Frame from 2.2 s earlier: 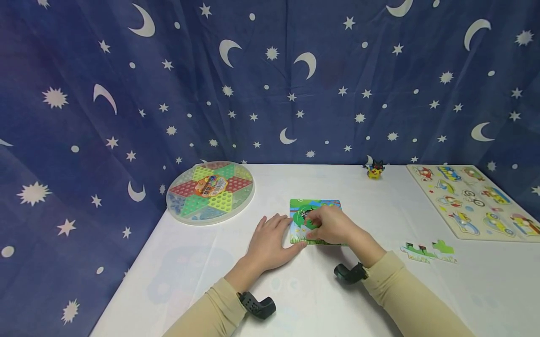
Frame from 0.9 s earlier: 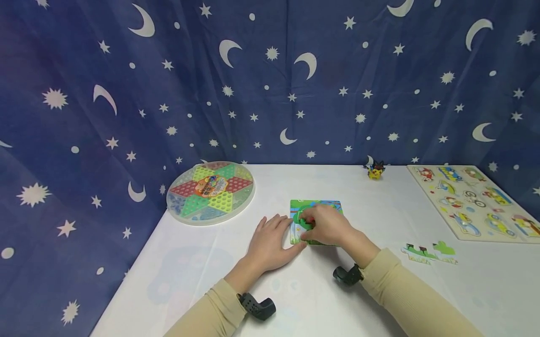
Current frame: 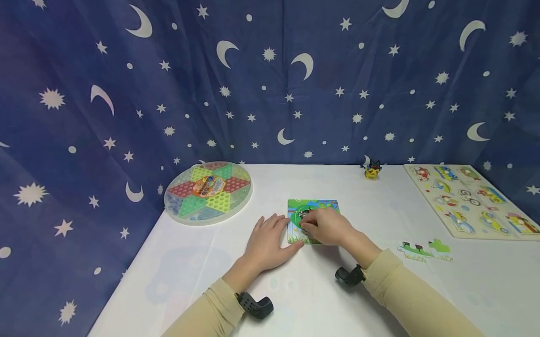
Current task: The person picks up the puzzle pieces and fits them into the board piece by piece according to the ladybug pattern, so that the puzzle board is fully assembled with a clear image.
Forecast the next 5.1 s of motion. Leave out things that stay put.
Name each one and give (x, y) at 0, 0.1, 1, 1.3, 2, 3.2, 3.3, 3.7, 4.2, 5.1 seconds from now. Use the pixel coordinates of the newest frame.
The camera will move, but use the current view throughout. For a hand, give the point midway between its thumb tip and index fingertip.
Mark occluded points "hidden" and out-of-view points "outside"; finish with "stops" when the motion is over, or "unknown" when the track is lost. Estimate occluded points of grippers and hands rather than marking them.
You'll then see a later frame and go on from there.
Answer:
puzzle piece with ladybug legs and grass: (413, 251) (413, 251) hidden hidden hidden (412, 248) (411, 248) (410, 247) (405, 245) (372, 238)
right hand: (300, 226) (302, 225) (360, 233) (373, 234) (390, 243) (405, 249) (404, 250) (404, 249) (400, 246) (366, 240)

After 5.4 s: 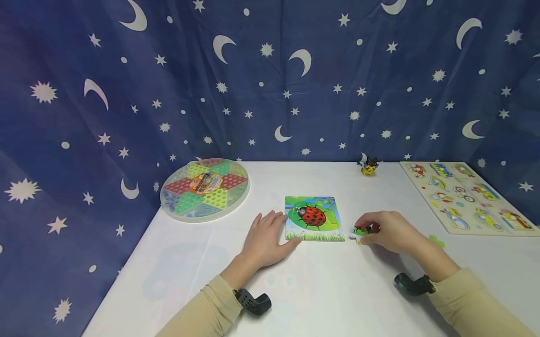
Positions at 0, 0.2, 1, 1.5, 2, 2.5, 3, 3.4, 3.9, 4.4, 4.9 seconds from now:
puzzle piece with ladybug legs and grass: (362, 233) (358, 233) (343, 230) (335, 228) (329, 227) (324, 227) (322, 226) (321, 226) (321, 226) (313, 227) (313, 228)
right hand: (357, 236) (352, 235) (339, 231) (331, 230) (324, 229) (318, 229) (318, 228) (318, 228) (317, 228) (308, 228) (307, 230)

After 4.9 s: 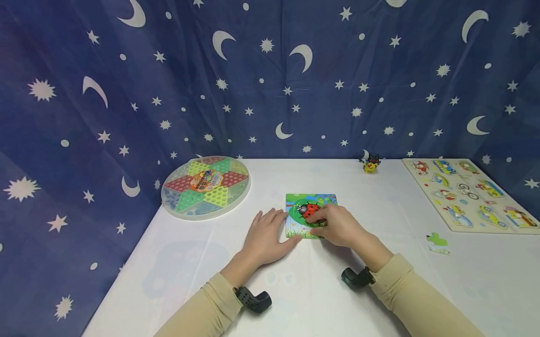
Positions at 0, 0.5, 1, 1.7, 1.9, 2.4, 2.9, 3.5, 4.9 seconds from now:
right hand: (308, 228) (311, 232) (318, 235) (319, 236) (326, 232) (353, 230) (388, 225) (418, 232) (440, 241)

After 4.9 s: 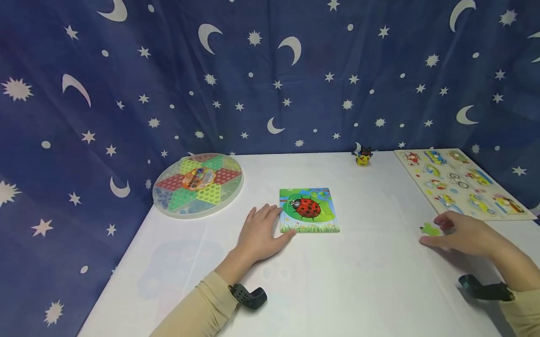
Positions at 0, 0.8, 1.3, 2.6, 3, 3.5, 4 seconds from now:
light green corner puzzle piece: (431, 231) (425, 232) (421, 226) (386, 221) (376, 221) (362, 220) (360, 220)
right hand: (431, 232) (423, 235) (410, 228) (379, 225) (369, 224) (355, 224) (354, 222)

